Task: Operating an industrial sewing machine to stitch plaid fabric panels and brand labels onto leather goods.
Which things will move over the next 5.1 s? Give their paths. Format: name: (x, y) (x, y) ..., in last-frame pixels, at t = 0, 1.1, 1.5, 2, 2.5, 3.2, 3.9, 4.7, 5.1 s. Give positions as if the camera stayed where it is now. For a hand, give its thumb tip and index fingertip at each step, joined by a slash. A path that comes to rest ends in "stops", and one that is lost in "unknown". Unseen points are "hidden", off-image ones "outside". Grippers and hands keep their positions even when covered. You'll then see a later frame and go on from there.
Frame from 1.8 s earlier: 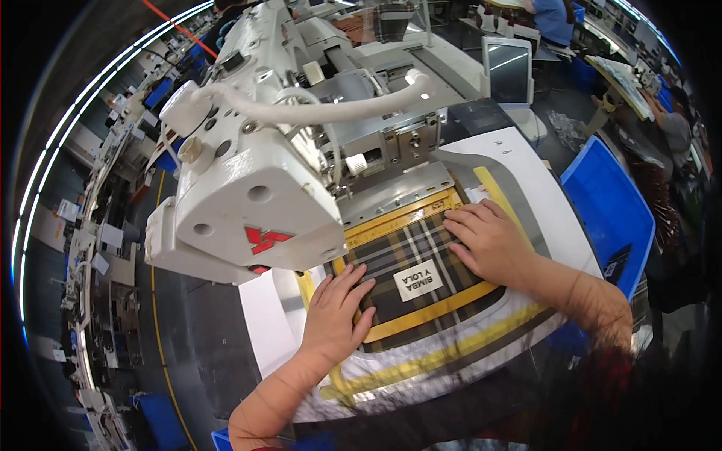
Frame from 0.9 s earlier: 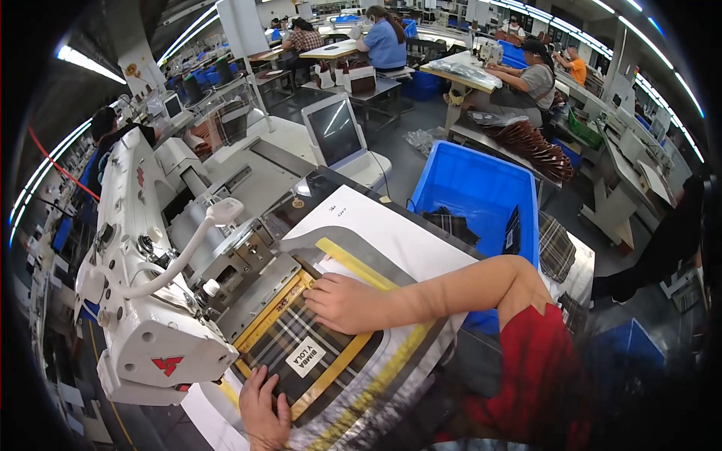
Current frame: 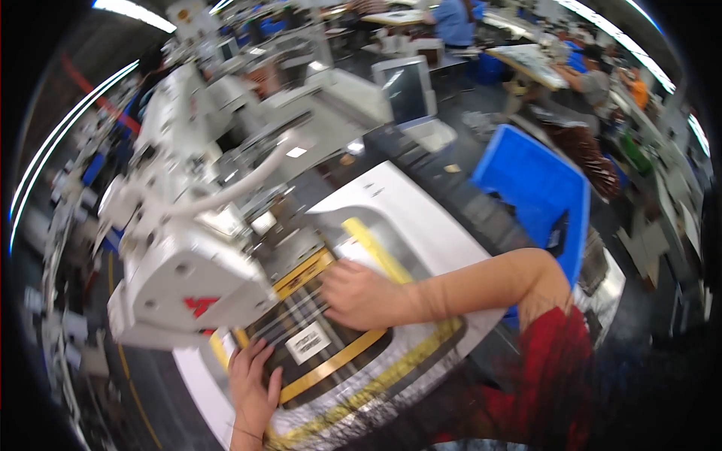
plaid fabric panel with brand label: (307, 338) (310, 335) (308, 334) (309, 334) (305, 328) (292, 321) (281, 311) (275, 310) (279, 305)
left hand: (279, 372)/(268, 350) (351, 330)/(323, 291) (351, 334)/(346, 303) (345, 332)/(345, 304) (360, 355)/(357, 330) (349, 341)/(337, 313) (318, 319)/(300, 298) (389, 385)/(393, 376) (351, 345)/(349, 338)
right hand: (333, 315)/(332, 295) (370, 313)/(353, 303) (385, 328)/(370, 323) (387, 327)/(371, 322) (387, 329)/(370, 322) (362, 302)/(354, 298) (330, 265)/(327, 262) (343, 277)/(333, 266) (355, 278)/(349, 265)

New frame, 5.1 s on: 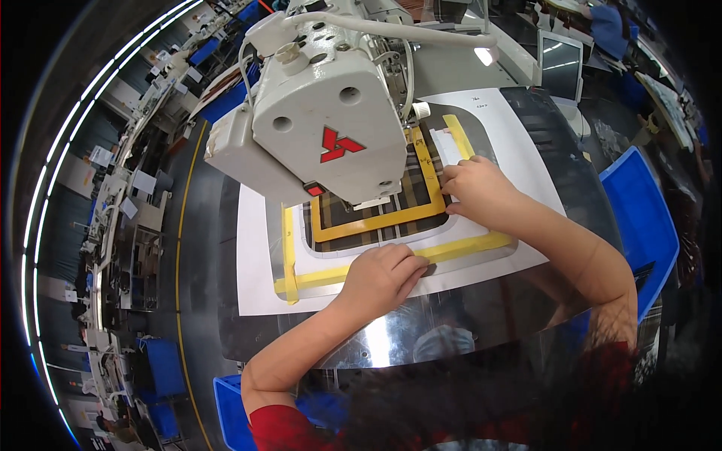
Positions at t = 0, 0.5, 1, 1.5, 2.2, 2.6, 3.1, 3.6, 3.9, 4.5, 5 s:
plaid fabric panel with brand label: (372, 203) (440, 172) (492, 278) (215, 413) outside stops
white backing strip: hidden hidden hidden hidden (439, 384) (366, 354) (378, 343) (354, 292) (352, 264) (391, 247) (400, 245)
long white paper strip: hidden hidden hidden hidden (457, 364) (383, 332) (393, 336) (406, 338) stops
left hand: (422, 271)/(424, 263) (426, 256)/(425, 252) (486, 293)/(510, 278) (242, 433)/(233, 428) (263, 406)/(254, 395) (381, 353)/(380, 324) (361, 335)/(360, 330) (355, 296)/(349, 288) (375, 311)/(367, 278) (381, 305)/(371, 263) (380, 303)/(372, 262)
right hand: (452, 212)/(452, 197) (523, 180)/(524, 175) (535, 331)/(545, 312) (469, 329)/(464, 316) (481, 381)/(469, 379) (408, 338)/(395, 326) (424, 332)/(424, 320) (383, 287)/(391, 283) (376, 260)/(389, 251) (432, 237)/(446, 232) (440, 234)/(455, 220)

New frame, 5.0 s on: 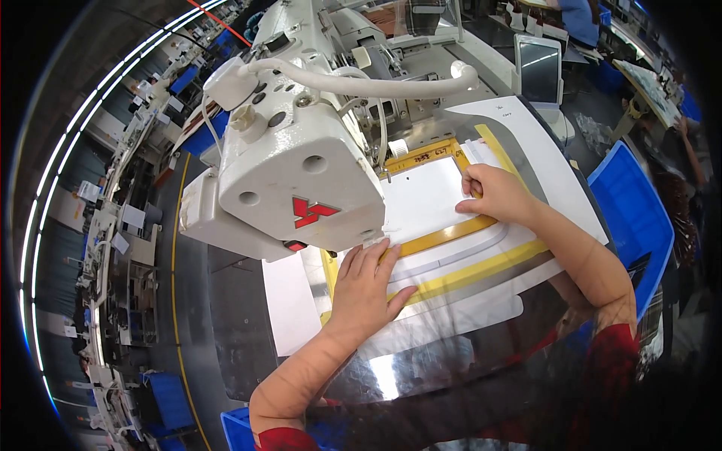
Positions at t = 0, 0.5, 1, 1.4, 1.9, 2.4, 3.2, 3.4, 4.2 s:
plain plaid fabric panel: hidden hidden hidden (287, 394) (271, 397) (231, 413) (303, 311) (301, 303) (326, 310)
white backing strip: (429, 216) (413, 221) (394, 233) (423, 224) stops
left hand: (410, 287)/(397, 245) (429, 303)/(429, 279) (387, 337)/(384, 320) (247, 367)/(245, 367) (298, 372)/(291, 368) (230, 386)/(232, 380) (312, 265)/(303, 246) (308, 235)/(307, 228) (332, 234)/(322, 220)
right hand: (459, 210)/(471, 195) (454, 213)/(460, 207) (438, 223)/(426, 213) (483, 313)/(458, 296) (458, 330)/(434, 320) (448, 334)/(422, 325) (428, 330)/(399, 317) (363, 306)/(330, 308) (384, 313)/(354, 304)

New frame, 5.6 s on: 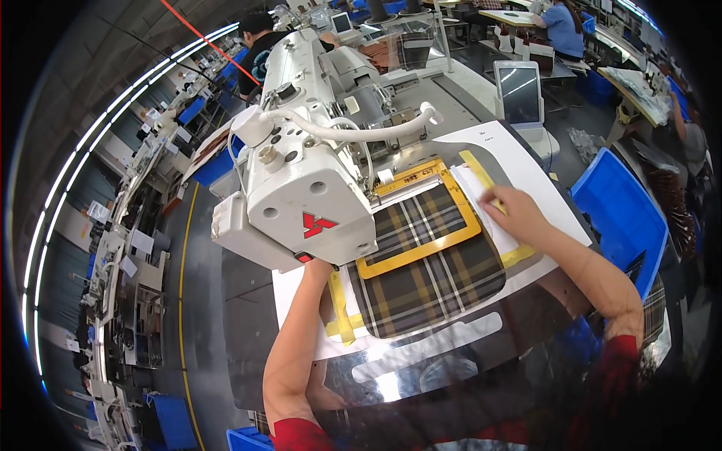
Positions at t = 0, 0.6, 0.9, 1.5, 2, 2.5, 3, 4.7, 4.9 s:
plain plaid fabric panel: (426, 262) (421, 232) (418, 230) (418, 222) stops
small plaid piece with brand label: hidden hidden hidden hidden hidden (580, 299) (586, 271) (452, 242) (516, 238)
left hand: (337, 236)/(332, 220) (334, 230)/(330, 221) (334, 235)/(329, 227) (393, 327)/(390, 295) (377, 322)/(376, 293) (364, 315)/(360, 292) (364, 314)/(365, 293) (430, 305)/(431, 296) (441, 276)/(428, 221)
right hand: (483, 215)/(482, 202) (445, 157)/(447, 154) (460, 150)/(460, 149) (479, 269)/(481, 260) (468, 264)/(473, 257) (580, 277)/(579, 275) (585, 249)/(584, 253) (508, 214)/(494, 207) (532, 233)/(523, 215)

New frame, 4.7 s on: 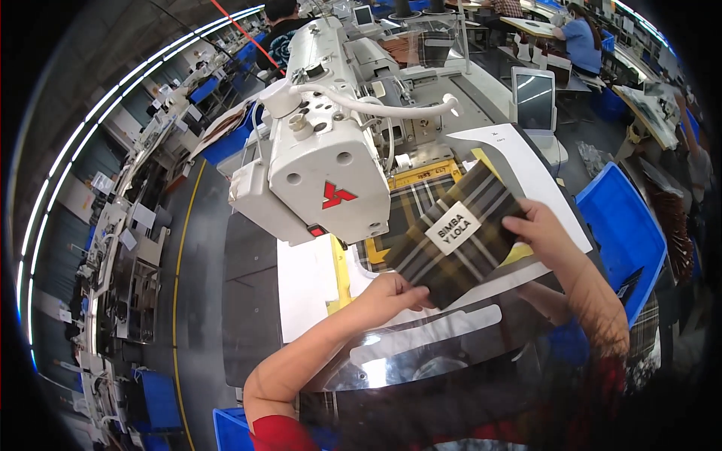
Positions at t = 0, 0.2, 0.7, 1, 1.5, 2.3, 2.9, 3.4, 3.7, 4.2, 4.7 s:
small plaid piece with brand label: (453, 235) (517, 233) (474, 234) (500, 232) (413, 219) (414, 221) (416, 219) (422, 214) (422, 215) (428, 212) (433, 205)
left hand: (428, 295)/(430, 288) (443, 265)/(432, 211) (439, 233)/(435, 231) (401, 295)/(406, 288) (347, 234)/(350, 219) (363, 233)/(362, 206) (368, 240)/(368, 220) (370, 241)/(373, 222) (368, 235)/(374, 219) (354, 243)/(359, 224) (377, 222)/(380, 203)
right hand: (510, 211)/(496, 205) (532, 229)/(524, 212) (526, 265)/(516, 248) (509, 190)/(509, 190) (426, 183)/(427, 175) (432, 186)/(430, 173) (416, 223)/(406, 207) (399, 265)/(386, 253) (399, 263)/(388, 252) (401, 259)/(394, 250) (406, 255)/(400, 245)

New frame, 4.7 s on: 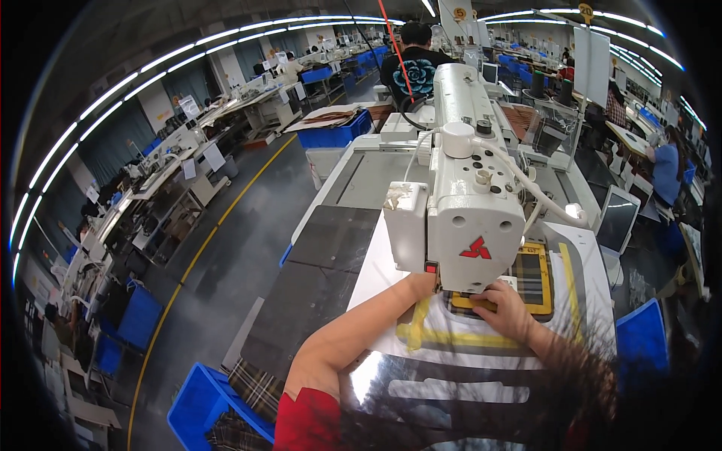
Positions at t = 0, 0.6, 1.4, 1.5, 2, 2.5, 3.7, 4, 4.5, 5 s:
small plaid piece with brand label: (513, 278) (489, 295) (490, 322) (497, 324) (493, 327) (496, 328) (496, 327) (495, 327) stops
left hand: (457, 273)/(468, 258) (448, 277)/(457, 263) (440, 298)/(435, 290) (439, 304)/(438, 292) unknown
right hand: (475, 312)/(474, 302) (482, 288)/(479, 277) (484, 322)/(481, 304) (510, 321)/(510, 303) (526, 328)/(532, 308) (537, 304)/(537, 296) (540, 315)/(538, 307) (540, 315)/(537, 306) (535, 314)/(534, 307) (529, 315)/(531, 308)

